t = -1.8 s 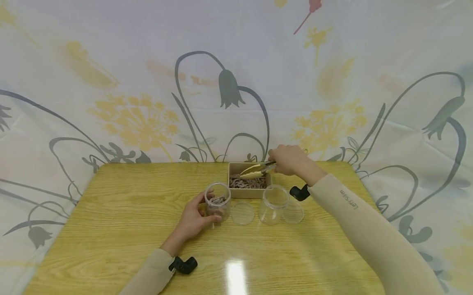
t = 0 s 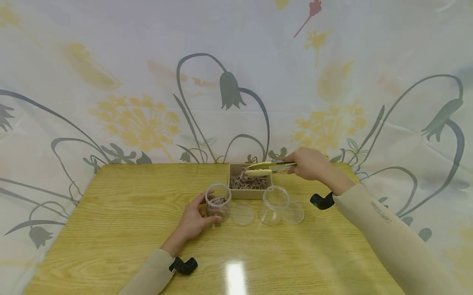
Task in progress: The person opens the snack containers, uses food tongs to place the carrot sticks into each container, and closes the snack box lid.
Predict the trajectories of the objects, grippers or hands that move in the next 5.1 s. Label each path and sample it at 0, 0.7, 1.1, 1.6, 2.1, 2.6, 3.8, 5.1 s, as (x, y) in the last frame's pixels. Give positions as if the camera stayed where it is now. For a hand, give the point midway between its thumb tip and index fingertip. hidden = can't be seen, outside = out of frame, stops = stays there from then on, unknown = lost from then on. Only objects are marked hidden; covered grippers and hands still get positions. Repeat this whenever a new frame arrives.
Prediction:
metal food tongs with yellow tips: (276, 167) (265, 169) (256, 175) (251, 176) (242, 180) (240, 180) (274, 168) (273, 167)
bunch of brownish snack sticks: (242, 175) (225, 176) (217, 190) (216, 193) (215, 196) (215, 198) hidden hidden
right hand: (285, 167) (274, 169) (264, 175) (259, 174) (251, 174) (248, 174) (280, 168) (283, 169)

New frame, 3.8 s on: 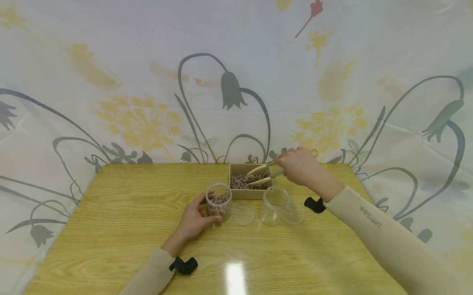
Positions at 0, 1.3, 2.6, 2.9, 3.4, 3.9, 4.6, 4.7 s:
metal food tongs with yellow tips: (275, 168) (274, 167) (257, 174) (255, 180) (254, 181) (258, 175) (278, 174) (279, 174)
clear plastic jar: (220, 203) (220, 203) (219, 203) (219, 204) (219, 204) (218, 203) (204, 201) (203, 201)
bunch of brownish snack sticks: hidden (247, 173) (215, 185) (213, 191) (214, 196) hidden hidden hidden
left hand: (221, 203) (220, 204) (221, 204) (220, 204) (220, 204) (219, 204) (204, 203) (202, 201)
right hand: (281, 168) (283, 169) (264, 174) (260, 180) (259, 182) (264, 176) (283, 174) (286, 175)

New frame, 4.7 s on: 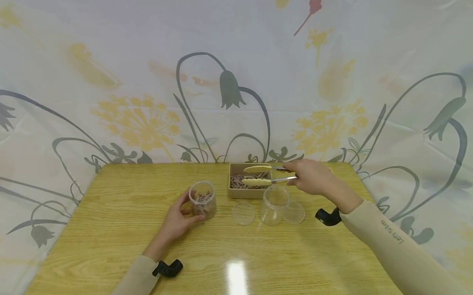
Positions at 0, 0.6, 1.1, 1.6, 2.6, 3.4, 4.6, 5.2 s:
metal food tongs with yellow tips: (279, 174) (284, 178) (281, 176) (279, 175) (274, 175) (276, 174) (297, 165) (309, 176)
clear plastic jar: (274, 205) (274, 205) (274, 205) (275, 205) (265, 209) (261, 207) (258, 201) (258, 202)
bunch of brownish snack sticks: hidden hidden hidden hidden hidden (242, 177) (254, 168) (261, 186)
left hand: (202, 201) (193, 193) (244, 216) (272, 203) (270, 208) (264, 208) (259, 200) (259, 201)
right hand: (286, 174) (291, 179) (288, 175) (285, 175) (280, 176) (285, 175) (306, 165) (318, 176)

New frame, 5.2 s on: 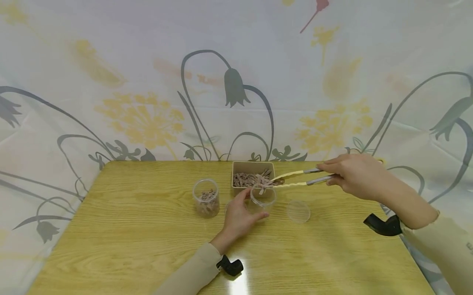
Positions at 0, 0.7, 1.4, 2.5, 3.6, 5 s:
metal food tongs with yellow tips: (313, 175) (304, 175) (290, 174) (287, 176) (288, 159) (275, 170)
bunch of brownish snack sticks: (265, 184) (263, 190) (261, 192) (261, 196) (259, 208) (259, 208)
right hand: (322, 175) (313, 175) (304, 171) (299, 172) (297, 159) (284, 174)

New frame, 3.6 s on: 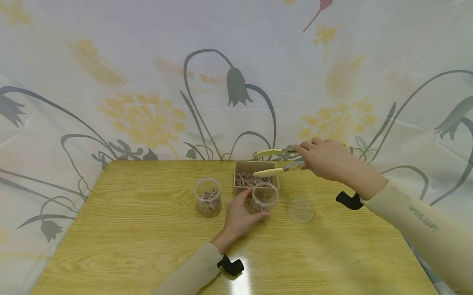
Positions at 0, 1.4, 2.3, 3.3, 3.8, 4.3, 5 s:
metal food tongs with yellow tips: (290, 159) (278, 170) (277, 172) (285, 166) (287, 165) (289, 163) (290, 163)
bunch of brownish snack sticks: hidden hidden (249, 176) (249, 170) (251, 167) (251, 164) (251, 160)
right hand: (299, 158) (286, 173) (288, 177) (293, 169) (296, 167) (298, 165) (298, 164)

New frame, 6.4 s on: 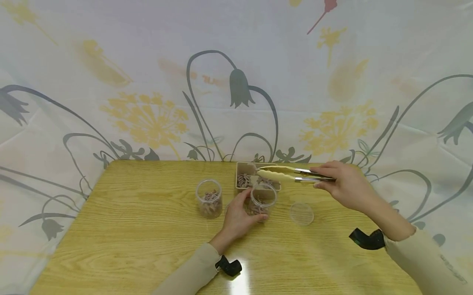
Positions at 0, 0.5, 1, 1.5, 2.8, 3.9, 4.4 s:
metal food tongs with yellow tips: (303, 175) (297, 187) (298, 194) (305, 189) (286, 182) (293, 164) (283, 162)
bunch of brownish snack sticks: (256, 169) (251, 178) (253, 183) (258, 185) hidden hidden hidden
right hand: (313, 178) (307, 189) (308, 196) (315, 190) (298, 180) (304, 164) (292, 157)

